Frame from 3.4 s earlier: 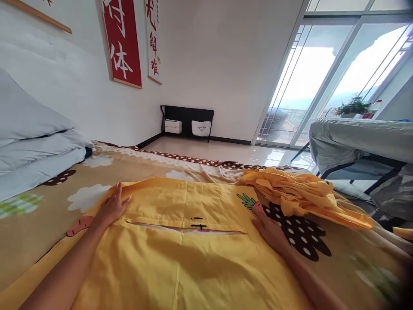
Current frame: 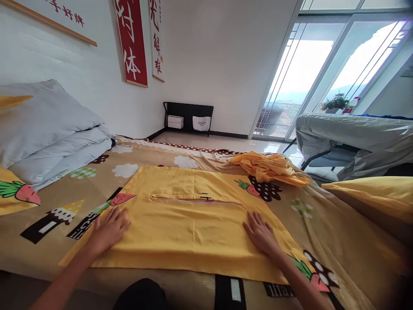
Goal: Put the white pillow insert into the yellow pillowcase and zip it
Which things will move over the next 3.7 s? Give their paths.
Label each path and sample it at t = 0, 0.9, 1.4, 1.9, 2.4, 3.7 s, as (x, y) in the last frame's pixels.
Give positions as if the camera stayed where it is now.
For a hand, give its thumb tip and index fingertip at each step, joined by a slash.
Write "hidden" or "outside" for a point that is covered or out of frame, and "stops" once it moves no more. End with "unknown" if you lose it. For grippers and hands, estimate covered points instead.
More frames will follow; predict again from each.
left hand: (128, 221)/(129, 209) (184, 230)/(190, 215) (178, 231)/(180, 216) (97, 244)/(106, 226) (184, 221)/(187, 208) (162, 177)/(159, 172)
right hand: (243, 224)/(246, 213) (171, 226)/(163, 223) (188, 239)/(189, 222) (275, 261)/(270, 241) (190, 222)/(190, 210) (221, 181)/(224, 178)

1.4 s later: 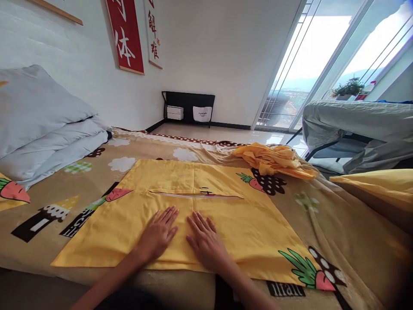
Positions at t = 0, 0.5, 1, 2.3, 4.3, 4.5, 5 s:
left hand: (176, 227)/(179, 211) (93, 240)/(102, 222) (183, 216)/(186, 202) (160, 170)/(157, 164) (154, 185)/(158, 179) (191, 189)/(195, 182) (198, 189)/(199, 179)
right hand: (187, 235)/(188, 217) (277, 255)/(272, 234) (188, 217)/(189, 204) (222, 174)/(225, 170) (245, 200)/(239, 198) (195, 203)/(190, 203) (194, 207)/(192, 207)

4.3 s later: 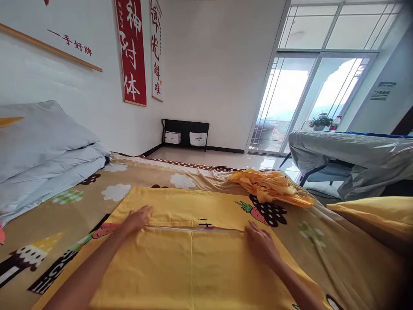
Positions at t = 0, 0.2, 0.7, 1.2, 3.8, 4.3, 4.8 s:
yellow pillowcase with carrot print: (192, 245) (190, 244) (192, 252) (197, 253) (162, 216) stops
white pillow insert: (40, 138) (40, 138) (40, 138) (40, 138) (34, 140) (38, 146) (31, 142)
left hand: (149, 218)/(154, 210) (190, 222)/(194, 213) (197, 222)/(198, 210) (196, 208)/(192, 197) (9, 171)/(7, 173) (37, 189)/(33, 186) (18, 187)/(32, 176)
right hand: (248, 235)/(242, 233) (195, 239)/(189, 240) (193, 245)/(190, 245) (184, 269)/(187, 270) unknown

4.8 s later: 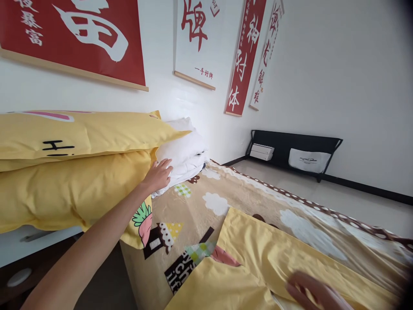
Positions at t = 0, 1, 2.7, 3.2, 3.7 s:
white pillow insert: (181, 145) (169, 155) (177, 151) (176, 147) (239, 181)
left hand: (169, 176)/(175, 170) (143, 160)/(142, 144) (163, 180)/(163, 186) (133, 151)/(133, 143) (146, 161)/(141, 153)
right hand: (265, 260)/(266, 264) (155, 187)/(151, 189) (162, 171)/(158, 178) (197, 156)/(200, 157) (285, 168)/(282, 173)

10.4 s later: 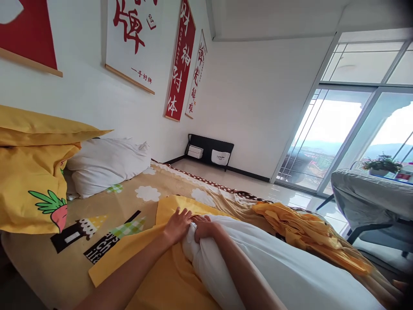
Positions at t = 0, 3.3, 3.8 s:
yellow pillowcase with carrot print: (161, 263) (167, 264) (178, 251)
left hand: (188, 223)/(189, 224) (232, 224)/(229, 223) (219, 220)/(220, 216)

